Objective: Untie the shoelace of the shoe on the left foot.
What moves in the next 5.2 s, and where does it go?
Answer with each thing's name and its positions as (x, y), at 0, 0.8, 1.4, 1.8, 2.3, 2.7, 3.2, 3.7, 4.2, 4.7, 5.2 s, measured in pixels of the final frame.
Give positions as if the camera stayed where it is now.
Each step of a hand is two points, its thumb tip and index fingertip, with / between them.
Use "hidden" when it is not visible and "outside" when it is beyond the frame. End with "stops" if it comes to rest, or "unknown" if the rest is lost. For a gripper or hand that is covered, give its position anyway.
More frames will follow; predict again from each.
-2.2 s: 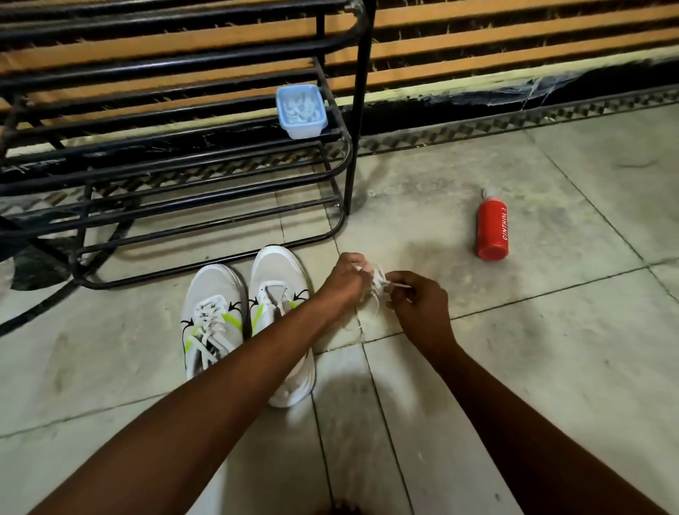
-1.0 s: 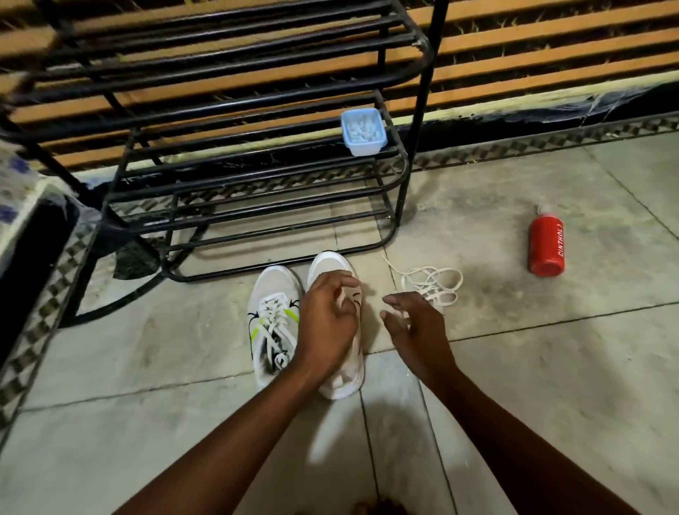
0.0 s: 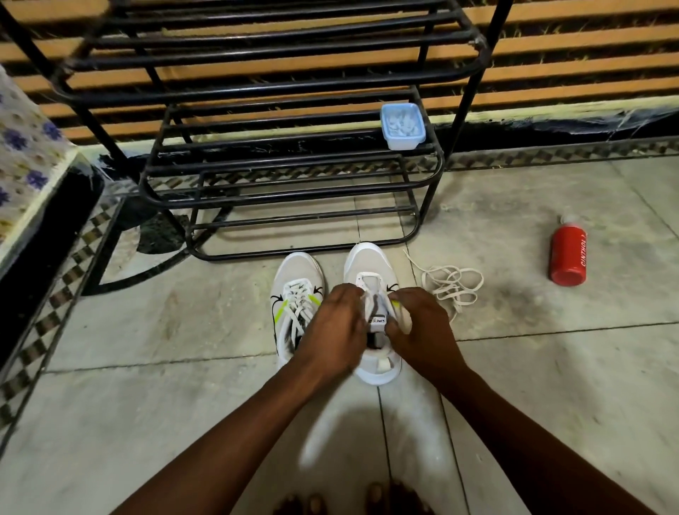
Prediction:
white sneaker with lace: (298, 308) (300, 324) stops
left hand: (353, 317)/(363, 298) (279, 333)/(292, 302) (293, 308)/(297, 304) (291, 317)/(294, 303) (284, 296)/(286, 298) (285, 309)/(293, 307) (268, 279)/(270, 277) (279, 278)/(275, 280) (280, 280)/(282, 289) (287, 302)/(287, 300) (273, 284)/(284, 281)
right hand: (392, 321)/(390, 301) (308, 330)/(308, 307) (313, 323)/(309, 310) (312, 322)/(306, 315) (310, 323)/(306, 313) (312, 323)/(307, 313) (311, 324)/(306, 305) stops

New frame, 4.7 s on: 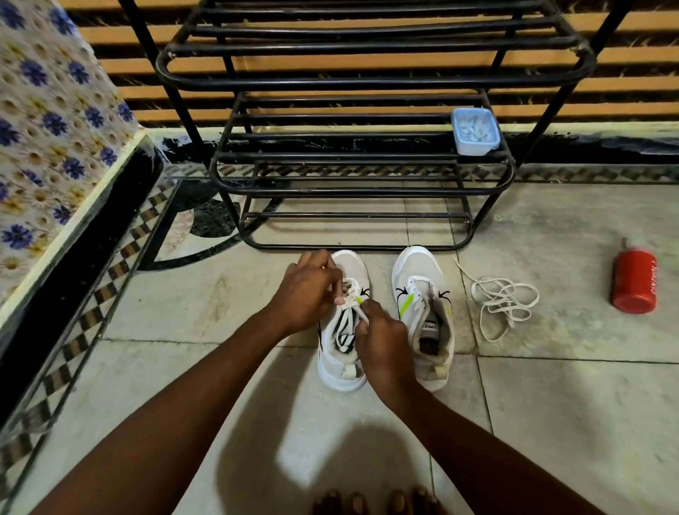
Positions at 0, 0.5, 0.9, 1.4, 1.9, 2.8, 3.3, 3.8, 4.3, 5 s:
white sneaker shoelace: (349, 305) (346, 300) (327, 282) (345, 302) (334, 300) (348, 300) (336, 302) (338, 304) (342, 304) (343, 303)
left hand: (339, 297)/(340, 296) (328, 278)/(339, 276) (257, 226)/(266, 225) (327, 293)/(333, 296) (288, 280)/(291, 271) (331, 301)/(342, 306) (339, 335)/(334, 294) (332, 327)/(331, 299) (334, 325)/(329, 300) (338, 328)/(333, 299)
right hand: (366, 321)/(361, 305) (363, 320)/(359, 303) (363, 321)/(360, 305) (363, 322)/(360, 307) (361, 319)/(361, 304) (362, 323)/(350, 305) (356, 326)/(345, 299) (350, 307)/(345, 298) (352, 306)/(347, 299) (349, 298)/(353, 305)

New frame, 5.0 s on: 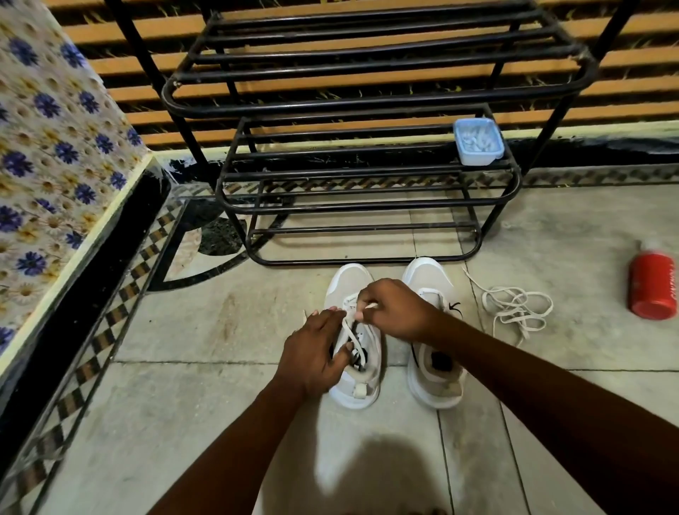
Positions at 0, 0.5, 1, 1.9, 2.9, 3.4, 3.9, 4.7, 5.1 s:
white sneaker shoelace: (352, 320) (357, 313) (354, 317) (359, 316) (373, 312) (381, 303) (372, 306) (359, 309) (357, 309)
left hand: (347, 345)/(342, 314) (350, 347)/(344, 316) (351, 343)/(347, 318) (348, 346)/(345, 314) (352, 341)/(346, 314) (352, 336)/(345, 314) (359, 319)/(357, 307) (342, 307)/(340, 304) (349, 297)/(346, 305)
right hand: (357, 313)/(363, 320) (364, 297)/(364, 306) (380, 318)/(378, 316) (374, 319)/(369, 315) (390, 323)/(388, 315) (399, 299)/(412, 301) (373, 343)/(376, 333) (376, 341)/(369, 325) (378, 339)/(368, 325)

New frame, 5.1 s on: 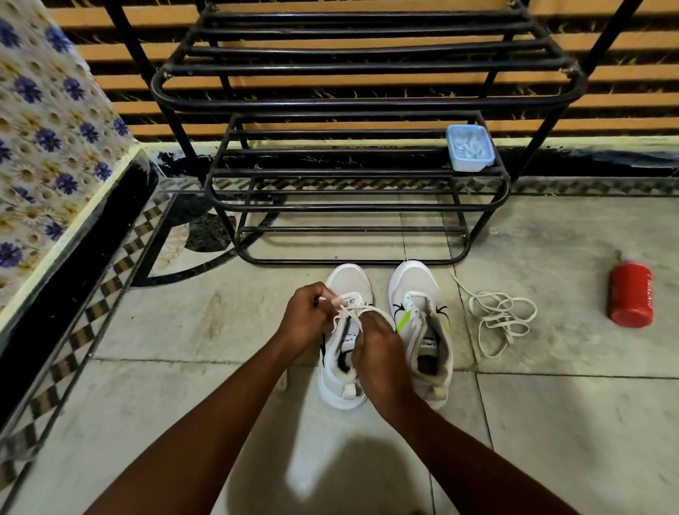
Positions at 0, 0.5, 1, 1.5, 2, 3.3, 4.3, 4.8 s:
white sneaker shoelace: (346, 311) (354, 310) (341, 303) (347, 311) (330, 306) (321, 315) (339, 306) (348, 303)
left hand: (338, 298)/(335, 307) (349, 301)/(336, 312) (316, 266)/(319, 267) (335, 315)/(340, 311) (303, 243)/(309, 248) (286, 292)/(290, 281) (346, 339)/(337, 290) (342, 341)/(332, 299)
right hand: (366, 341)/(357, 328) (367, 349)/(359, 327) (364, 355)/(359, 332) (362, 345)/(357, 333) (365, 351)/(363, 332) (364, 345)/(360, 327) (348, 338)/(344, 315) (363, 305)/(357, 296)

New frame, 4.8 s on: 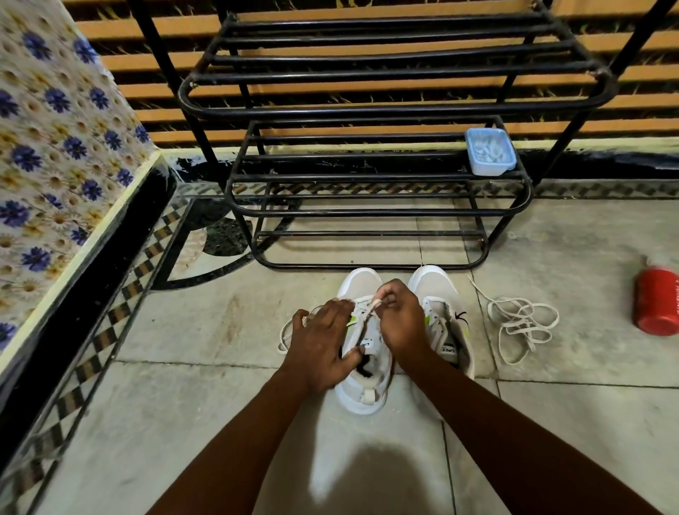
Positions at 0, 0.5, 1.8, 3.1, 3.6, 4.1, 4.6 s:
white sneaker shoelace: (366, 308) (363, 311) (369, 312) (380, 307) (384, 311) (374, 316) (383, 313)
left hand: (361, 346)/(350, 304) (361, 344)/(351, 305) (365, 342)/(352, 306) (364, 341)/(351, 306) (363, 341)/(350, 305) (363, 339)/(350, 307) (361, 333)/(351, 308)
right hand: (381, 310)/(375, 302) (377, 303)/(371, 305) (387, 316)/(383, 314) (408, 287)/(401, 288) (411, 275)/(408, 279) (389, 332)/(396, 336) (407, 323)/(421, 326)

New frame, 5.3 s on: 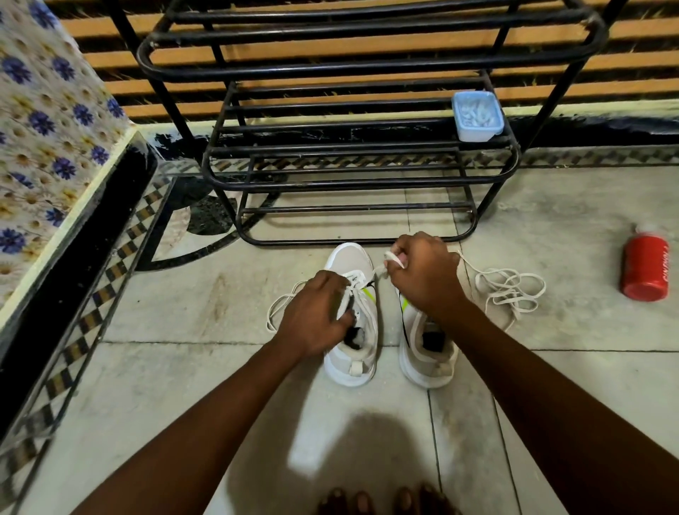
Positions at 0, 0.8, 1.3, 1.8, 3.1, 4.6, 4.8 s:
white sneaker shoelace: (367, 276) (358, 282) (358, 282) (350, 281) (351, 284) (314, 287) (343, 285)
left hand: (350, 313)/(346, 283) (343, 281)/(341, 284) (346, 278)/(346, 276) (314, 259)/(318, 267) (331, 286)/(339, 284) (288, 226)/(288, 229) (344, 322)/(340, 272)
right hand: (388, 261)/(392, 256) (371, 320)/(368, 310) (363, 318)/(361, 301) (371, 321)/(366, 300) (370, 337)/(368, 316) (372, 321)/(367, 299) (363, 312)/(359, 283)

